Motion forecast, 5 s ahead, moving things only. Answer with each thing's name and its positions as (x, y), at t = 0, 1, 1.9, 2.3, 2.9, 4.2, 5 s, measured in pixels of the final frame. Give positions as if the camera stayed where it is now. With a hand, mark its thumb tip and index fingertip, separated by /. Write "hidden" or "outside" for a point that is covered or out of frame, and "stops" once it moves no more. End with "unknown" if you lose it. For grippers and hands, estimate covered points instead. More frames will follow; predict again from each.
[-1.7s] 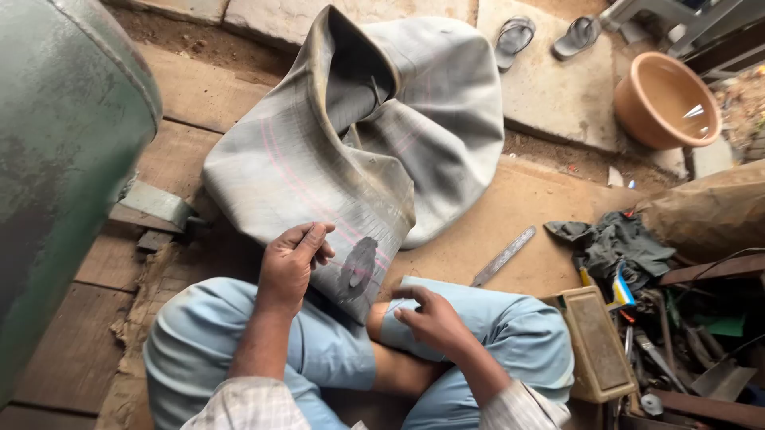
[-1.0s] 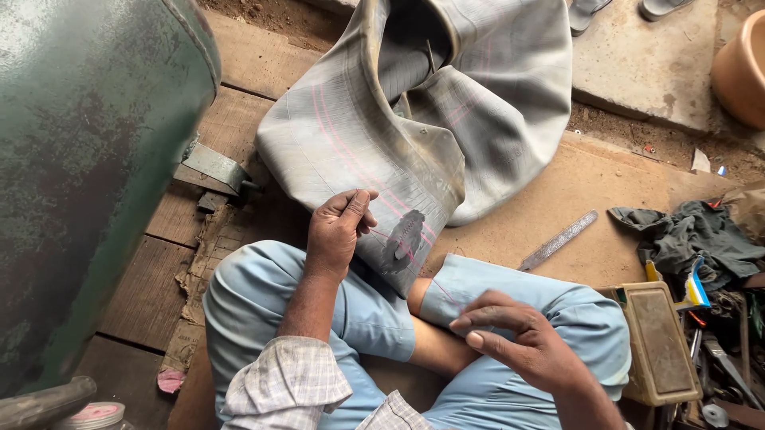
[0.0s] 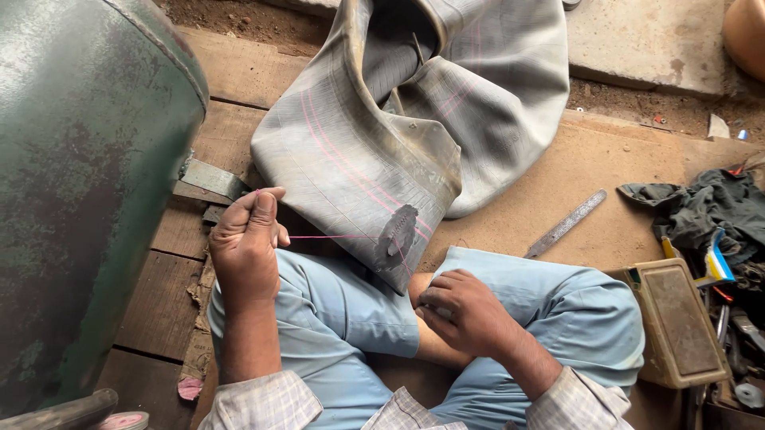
pink thread: (341, 236) (351, 236) (399, 242) (400, 250) (419, 235) (310, 242) (391, 243)
metal sewing needle: hidden hidden (383, 239) (385, 247) hidden hidden (413, 232)
left hand: (265, 196)/(278, 193) (267, 201)/(279, 197) (377, 235)/(381, 216) (373, 244)/(375, 224) (322, 179)/(321, 150) (273, 148)/(275, 130) (408, 227)/(414, 181)
right hand: (419, 314)/(424, 310) (430, 246)/(438, 206) (414, 247)/(414, 241) (417, 251)/(416, 247) (444, 242)/(439, 234) (406, 221)/(400, 198) (421, 240)/(416, 236)

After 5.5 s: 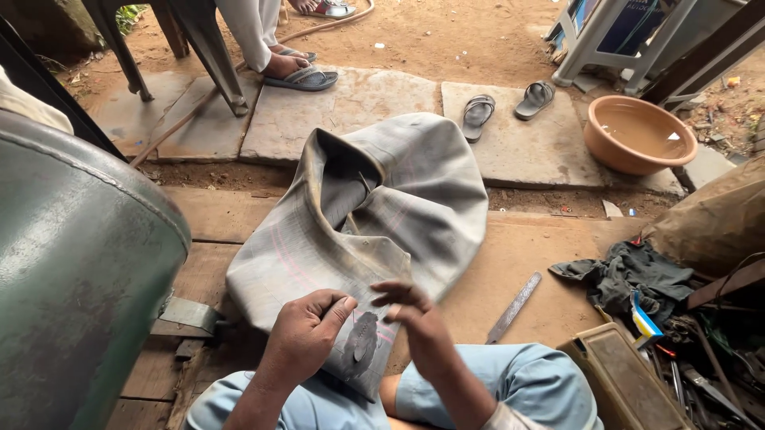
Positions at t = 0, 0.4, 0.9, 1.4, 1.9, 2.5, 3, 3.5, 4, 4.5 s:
pink thread: (378, 334) (388, 317) (399, 299) (408, 283) (362, 297) (354, 302) (342, 302) (352, 306) (340, 302) (341, 300)
metal sewing needle: (354, 317) (357, 327) (382, 297) (527, 253) (447, 292) (361, 335) (352, 354) (381, 335) (408, 318) (384, 336)
left hand: (351, 302)/(356, 306) (354, 314)/(360, 318) (365, 316)/(367, 318) (309, 305)/(306, 310) (304, 286)/(305, 290) (296, 284)/(299, 288) (294, 285)/(297, 292) (281, 295)/(279, 284) (347, 351)/(318, 335) (333, 339)/(339, 339)
right hand: (391, 312)/(380, 288) (367, 332)/(358, 326) (408, 285)/(395, 291) (538, 242)/(536, 248) (408, 320)/(407, 300) (341, 390)/(356, 348) (354, 383)/(351, 357) (347, 383)/(359, 349) (418, 316)/(414, 301) (389, 342)/(386, 337)

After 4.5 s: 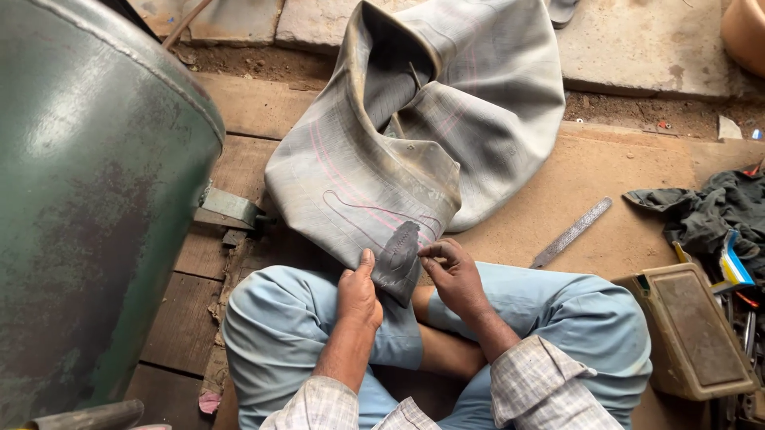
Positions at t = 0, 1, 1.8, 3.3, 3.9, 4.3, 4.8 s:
grey rubber inner tube: (412, 141) (391, 147) (393, 145) (383, 147) (389, 142) (388, 146) (399, 144)
pink thread: (377, 211) (366, 210) (357, 208) (353, 206) (367, 208) (374, 214) (375, 217)
metal sewing needle: (418, 253) (400, 256) hidden hidden hidden hidden (413, 250)
left hand: (366, 249)/(373, 251) (365, 247)/(377, 249) (398, 264)/(385, 251) (390, 263)/(377, 252) (385, 264)/(376, 247) (372, 247)/(360, 248) (376, 234)/(304, 243)
right hand: (423, 259)/(421, 254) (409, 257)/(405, 253) (382, 246)/(378, 241) (385, 242)/(385, 241) (395, 263)/(407, 256) (426, 294)/(434, 288) (425, 247)/(421, 248)

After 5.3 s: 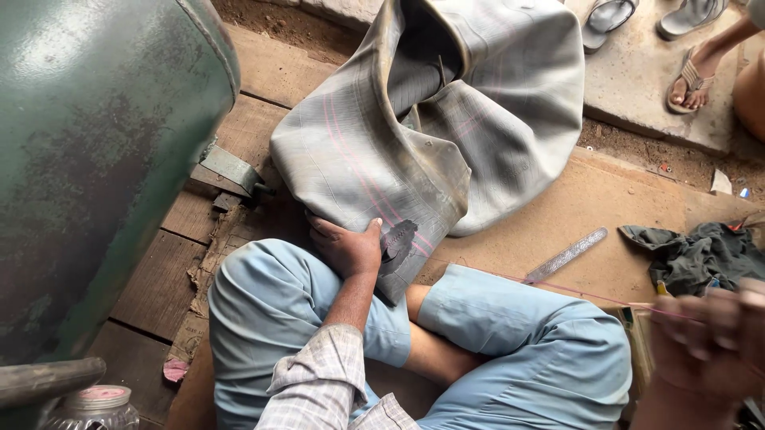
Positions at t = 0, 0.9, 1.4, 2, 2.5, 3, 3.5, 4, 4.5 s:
grey rubber inner tube: (424, 137) (416, 132) (405, 129) (412, 133) (412, 133) (410, 132) (414, 135) stops
pink thread: (538, 284) (429, 262) (442, 275) (437, 276) (437, 272) (440, 272) (428, 241) (426, 243) (421, 236)
left hand: (380, 221)/(305, 214) (394, 218)/(325, 182) (380, 232)/(321, 200) (399, 245)/(380, 235) (399, 254)/(392, 242) (399, 252)/(394, 245) stops
right hand: (757, 310)/(736, 334) (424, 224)/(421, 221) (390, 230)/(391, 229) (376, 226)/(376, 223) (367, 223)/(371, 219) (383, 219)/(378, 210) (447, 261)/(441, 253) (443, 268)/(440, 270) (446, 243)/(439, 243)

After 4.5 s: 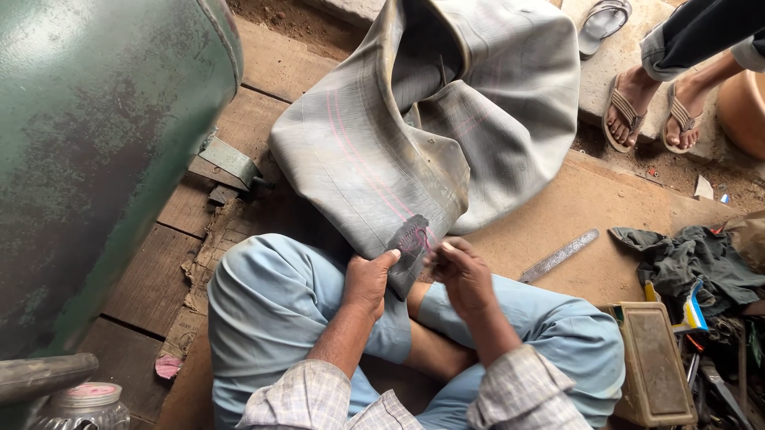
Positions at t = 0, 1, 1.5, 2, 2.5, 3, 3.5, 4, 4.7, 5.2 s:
grey rubber inner tube: (424, 131) (423, 135) (420, 135) (422, 135) (419, 132) (420, 133) (406, 129) stops
pink thread: (423, 239) (441, 280) (475, 267) (521, 271) (719, 305) hidden hidden hidden (414, 225) (423, 231)
left hand: (398, 253)/(398, 248) (399, 255)/(397, 245) (396, 254)/(391, 243) (397, 254)/(391, 238) (395, 253)/(391, 243) (373, 231)/(376, 231) (365, 226)/(378, 242) (364, 223)/(378, 240) (362, 225)/(379, 238) (379, 227)/(390, 236)
right hand: (449, 246)/(442, 246) (457, 292)/(464, 292) (525, 258)/(517, 253) (632, 258)/(631, 252) outside (529, 247)/(524, 235) (408, 232)/(403, 230) (403, 233)/(400, 231) (406, 253)/(403, 247) (407, 252)/(407, 250)

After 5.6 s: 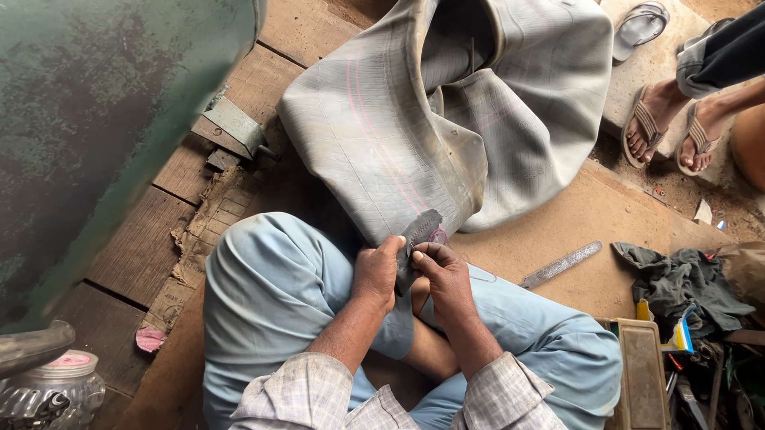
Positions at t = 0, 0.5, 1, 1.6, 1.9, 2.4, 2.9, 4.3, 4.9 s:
right hand: (416, 255)/(413, 250) (416, 258)/(414, 252) (412, 250)/(410, 246) (420, 254)/(421, 253) (418, 253)/(420, 252) (418, 255)/(422, 252) (409, 240)/(412, 239) (417, 241)/(422, 237) (405, 236)/(411, 234)

